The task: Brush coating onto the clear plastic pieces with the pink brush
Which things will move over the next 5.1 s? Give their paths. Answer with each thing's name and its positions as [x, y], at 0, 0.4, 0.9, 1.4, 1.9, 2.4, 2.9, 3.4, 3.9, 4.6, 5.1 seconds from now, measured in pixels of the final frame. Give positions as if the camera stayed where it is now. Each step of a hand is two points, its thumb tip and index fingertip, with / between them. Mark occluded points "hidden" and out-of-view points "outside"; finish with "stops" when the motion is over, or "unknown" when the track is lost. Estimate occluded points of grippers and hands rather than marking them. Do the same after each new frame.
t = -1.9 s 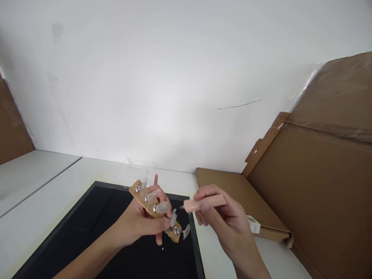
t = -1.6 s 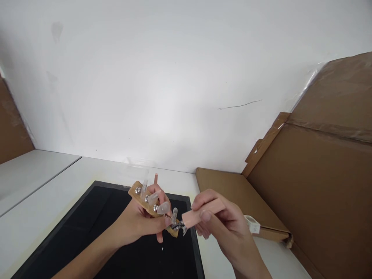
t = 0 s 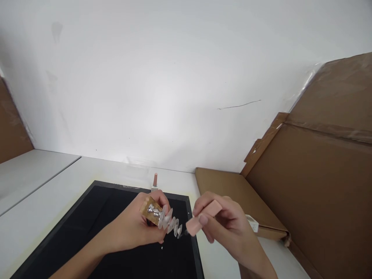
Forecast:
pink-handled brush: [202, 219] [206, 187] [179, 194] [211, 195] [202, 203] [202, 188] [175, 231] [179, 212] [186, 192] [195, 191] [206, 204]
wooden nail tip holder: [159, 219] [148, 206] [141, 198] [137, 202] [141, 205] [144, 193] [137, 191] [133, 190] [140, 198] [140, 198] [146, 203]
clear nail tip on metal stand: [179, 231] [179, 220] [171, 197] [173, 209] [177, 207] [167, 220] [157, 233] [167, 211] [170, 189] [164, 192] [168, 205]
clear nail tip on metal stand: [162, 217] [143, 200] [117, 183] [117, 186] [123, 188] [129, 179] [121, 180] [116, 176] [118, 187] [116, 184] [128, 179]
left hand: [170, 233]/[165, 218] [169, 219]/[157, 209] [164, 203]/[154, 197] [167, 217]/[167, 209] [171, 221]/[169, 219] [166, 198]/[164, 193] [157, 195]/[156, 190] [158, 193]/[155, 187] [169, 201]/[165, 192] [166, 201]/[162, 192] [171, 213]/[167, 207]
right hand: [192, 211]/[192, 230] [201, 184]/[191, 183] [166, 201]/[168, 193] [208, 187]/[205, 200] [195, 189]/[198, 210] [202, 178]/[200, 195] [166, 230]/[165, 226] [167, 208]/[169, 207] [171, 190]/[180, 189] [183, 190]/[187, 184] [204, 206]/[192, 209]

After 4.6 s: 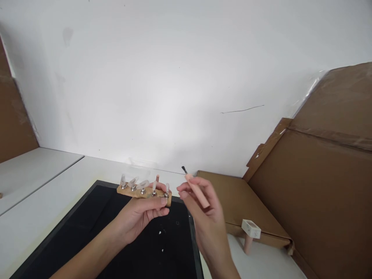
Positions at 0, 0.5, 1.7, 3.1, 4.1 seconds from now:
pink-handled brush: [196, 189] [206, 200] [207, 211] [201, 213] [206, 188]
wooden nail tip holder: [144, 194] [150, 199] [155, 203] [147, 206] [148, 206]
clear nail tip on metal stand: [167, 189] [170, 201] [171, 206] [177, 220] [175, 211]
clear nail tip on metal stand: [123, 181] [134, 177] [143, 175] [135, 186] [131, 182]
left hand: [169, 197]/[165, 190] [173, 209]/[169, 204] [169, 215]/[168, 207] [172, 230]/[172, 223] [176, 218]/[170, 215]
right hand: [185, 188]/[189, 183] [204, 202]/[193, 204] [201, 214]/[190, 214] [203, 213]/[193, 216] [204, 188]/[195, 185]

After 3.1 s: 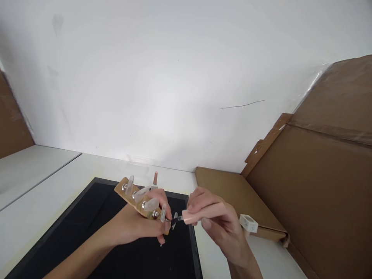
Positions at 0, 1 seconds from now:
pink-handled brush: [202, 213] [207, 185]
clear nail tip on metal stand: [175, 220] [172, 210]
left hand: [169, 230]/[169, 223] [174, 218]/[168, 214]
right hand: [205, 213]/[193, 217] [204, 186]/[195, 182]

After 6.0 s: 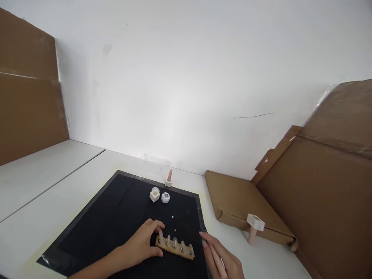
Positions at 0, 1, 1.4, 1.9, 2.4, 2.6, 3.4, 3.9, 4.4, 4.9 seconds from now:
pink-handled brush: hidden [200, 224] [203, 222] [201, 221] [204, 216] [204, 216] [207, 221] [204, 220] [206, 215] [210, 176]
clear nail tip on metal stand: [160, 235] [161, 237] [166, 217] [179, 225] [176, 223] [171, 218] [166, 217] stops
square white polish bottle: [154, 196] [154, 196] [154, 196] [154, 196] [154, 196] [154, 196] [154, 196] [156, 195] [155, 187] [170, 170]
left hand: [159, 253]/[164, 229] [172, 245]/[171, 245] [179, 219]/[180, 222] [187, 218]/[189, 222] [182, 217]/[187, 219] [176, 215]/[180, 216] [168, 215]/[169, 214] [165, 199]/[162, 194] [169, 185]/[167, 189] [180, 162]/[181, 167]

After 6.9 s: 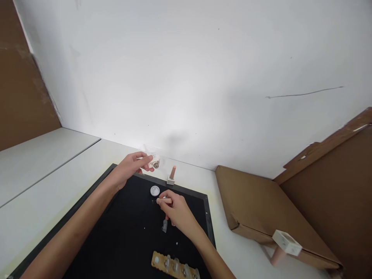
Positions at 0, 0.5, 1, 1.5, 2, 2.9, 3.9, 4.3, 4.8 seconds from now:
pink-handled brush: [165, 201] [157, 201] [156, 202] [166, 199] [196, 230] [203, 239] [205, 240] [203, 238] [201, 238]
square white polish bottle: [154, 160] [145, 173] [145, 174] [147, 179] [149, 193] [151, 194] [155, 199] [155, 203] [153, 205]
left hand: [157, 156]/[150, 164] [149, 168]/[144, 174] [149, 169]/[144, 175] [150, 179]/[147, 179] [151, 194]/[149, 193] [153, 192]/[151, 194] [153, 195]/[153, 190] [154, 201]/[152, 201] [151, 201]/[152, 205]
right hand: [156, 198]/[156, 201] [149, 200]/[150, 194] [147, 201]/[149, 193] [159, 196]/[159, 198] [191, 226]/[186, 225] [197, 234]/[193, 232] [200, 235]/[195, 233] [196, 233]/[193, 232] [195, 233]/[192, 232]

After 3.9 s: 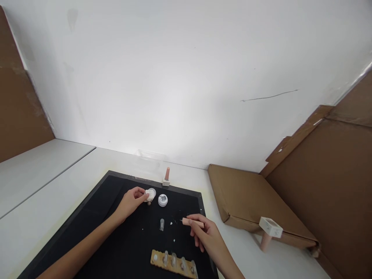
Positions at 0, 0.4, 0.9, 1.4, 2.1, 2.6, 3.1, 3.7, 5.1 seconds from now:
pink-handled brush: [192, 222] [190, 222] [189, 222] [193, 223] [195, 225] [196, 225] [196, 224] [197, 224] [237, 222]
clear nail tip on metal stand: [162, 225] [162, 225] [162, 225] [162, 225] [162, 225] [162, 225] [162, 225] [162, 225] [186, 213]
square white polish bottle: [149, 196] [149, 199] [148, 200] [150, 201] [150, 202] [153, 201] [153, 202] [154, 202] hidden
left hand: [147, 193]/[147, 189] [148, 197]/[147, 198] [146, 197]/[147, 201] [148, 213]/[154, 210] [146, 205]/[148, 201] [149, 203]/[151, 198] [151, 206]/[151, 198] [143, 218]/[150, 211] [191, 213]/[199, 228]
right hand: [187, 219]/[184, 219] [184, 218]/[183, 219] [183, 218]/[182, 219] [187, 219]/[185, 220] [189, 220]/[187, 222] [191, 221]/[188, 221] [191, 220]/[188, 221] [189, 219]/[189, 221] [220, 216]/[219, 216]

